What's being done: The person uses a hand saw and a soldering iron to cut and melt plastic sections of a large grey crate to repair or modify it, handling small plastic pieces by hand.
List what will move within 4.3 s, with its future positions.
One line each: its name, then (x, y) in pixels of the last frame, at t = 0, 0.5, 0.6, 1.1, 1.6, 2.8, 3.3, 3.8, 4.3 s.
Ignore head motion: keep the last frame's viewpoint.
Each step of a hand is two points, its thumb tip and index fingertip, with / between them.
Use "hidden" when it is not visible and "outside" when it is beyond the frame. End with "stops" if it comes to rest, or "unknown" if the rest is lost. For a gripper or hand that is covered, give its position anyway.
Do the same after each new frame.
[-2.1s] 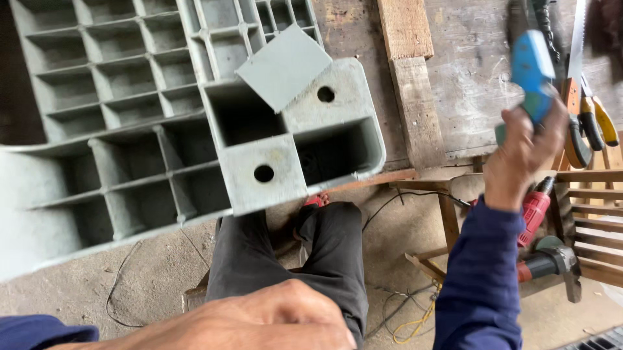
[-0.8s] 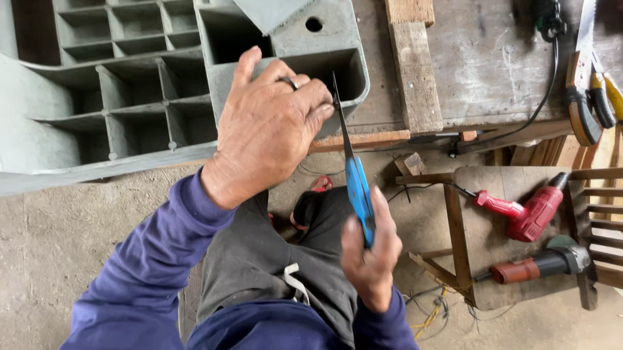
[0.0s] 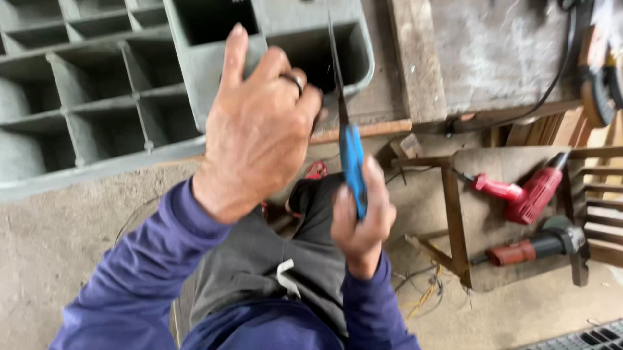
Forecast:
blue-handled hand saw: (351, 148) (349, 152) (349, 147) (348, 162) (356, 165) (357, 164) (369, 214) (364, 187) (363, 164)
left hand: (309, 112)/(300, 109) (307, 108)/(301, 99) (304, 109)/(298, 102) (302, 121)/(298, 109) (299, 124)/(294, 114) (308, 105)/(300, 97) (303, 128)/(295, 123) (301, 134)/(293, 129) (299, 121)/(293, 118)
right hand: (351, 189)/(372, 166) (348, 194)/(370, 173) (346, 188)/(370, 169) (345, 208)/(368, 187) (369, 224)/(385, 189) (357, 212)/(374, 186) (365, 241)/(383, 209) (365, 237)/(385, 199) (368, 223)/(375, 193)

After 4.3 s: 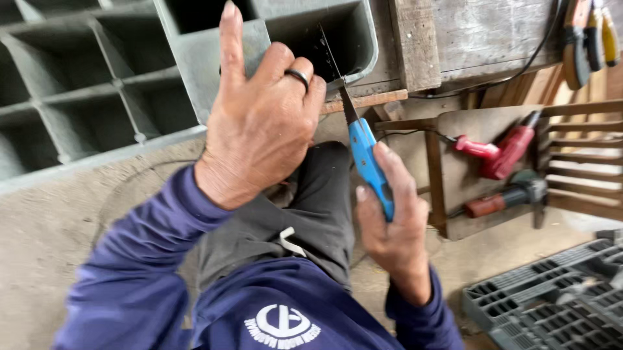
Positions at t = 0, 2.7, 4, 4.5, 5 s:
blue-handled hand saw: (362, 142) (355, 192) (349, 138) (357, 174) (344, 124)
left hand: (300, 99)/(292, 95) (264, 26)/(259, 3) (260, 26)/outside (256, 27)/outside (246, 20)/outside
right hand: (367, 201)/(375, 172) (373, 212)/(343, 177) (378, 184)/(347, 148) (367, 182)/(340, 148) (375, 168)/(346, 130)

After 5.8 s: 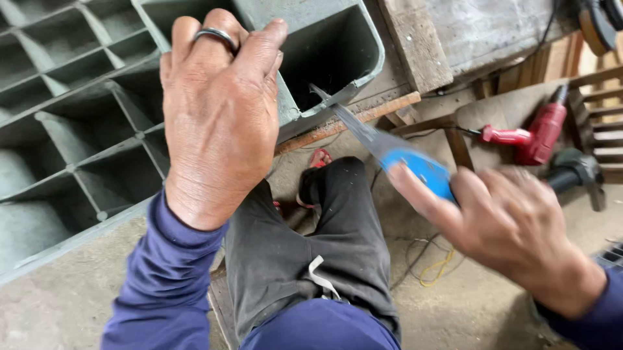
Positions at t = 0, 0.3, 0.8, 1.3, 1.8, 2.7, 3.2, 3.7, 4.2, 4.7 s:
blue-handled hand saw: (407, 165) (413, 158) (377, 131) (424, 175) (379, 136) (389, 159) (376, 139) (399, 183) (362, 192) (368, 184)
left hand: (271, 62)/(275, 27) (276, 58)/(283, 37) (268, 60)/(282, 36) (277, 56)/(273, 31) (265, 72)/(274, 43) (259, 90)/(268, 66) (262, 74)/(267, 46) (267, 62)/(260, 39) (251, 61)/(246, 47) (302, 113)/(293, 88)
right hand: (433, 178)/(388, 158) (426, 171)/(389, 148) (418, 153)/(380, 130) (430, 182)/(398, 157) (401, 169)/(380, 135) (406, 190)/(379, 150) (399, 178)/(376, 136) (420, 210)/(388, 163) (369, 230)/(379, 180) (388, 217)/(378, 168)

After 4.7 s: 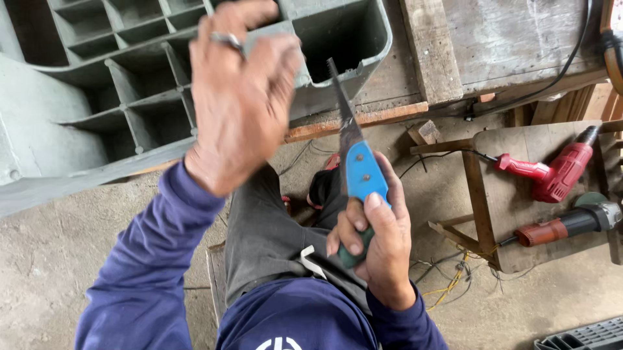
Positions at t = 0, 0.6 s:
left hand: (303, 82)/(298, 59) (408, 201)/(368, 186)
right hand: (373, 198)/(375, 156) (366, 213)/(361, 195)

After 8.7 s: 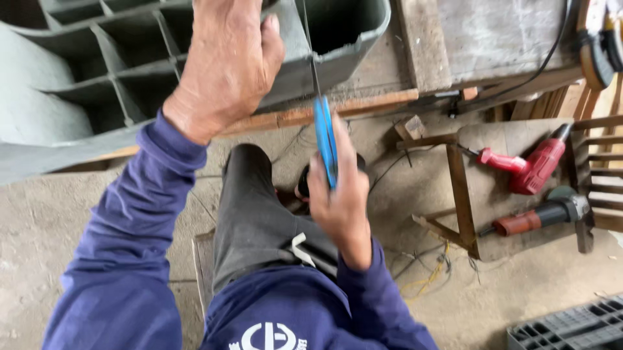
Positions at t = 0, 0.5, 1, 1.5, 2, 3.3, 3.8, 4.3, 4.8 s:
blue-handled hand saw: (323, 122) (378, 192) (352, 144) (348, 146) (346, 125) (360, 150) (354, 141) (344, 128) (350, 159)
right hand: (322, 161)/(342, 123) (369, 223)/(388, 188) (362, 176)/(371, 131) (381, 170)/(362, 182) (371, 152)/(356, 168) (377, 180)/(378, 138) (366, 175)/(372, 130) (360, 162)/(365, 121) (363, 174)/(360, 137)

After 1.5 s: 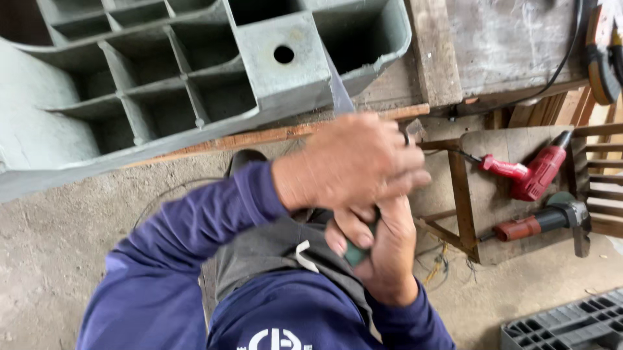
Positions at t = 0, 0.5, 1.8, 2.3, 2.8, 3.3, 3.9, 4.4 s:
blue-handled hand saw: (358, 160) (357, 140) (372, 165) (366, 157) (355, 143) (361, 174) (349, 177) (447, 207)
left hand: (423, 192)/(393, 177) (420, 174)/(400, 160) (369, 107)/(390, 84) (296, 9)/(292, 15) (297, 7)/(293, 8) (307, 12)/outside (304, 15)/outside (330, 38)/outside
right hand: (393, 185)/(373, 197) (384, 169)/(368, 184) (390, 198)/(389, 153) (379, 192)/(384, 145) (372, 178)/(376, 135) (377, 192)/(371, 151) (360, 191)/(354, 148) (432, 241)/(475, 199)

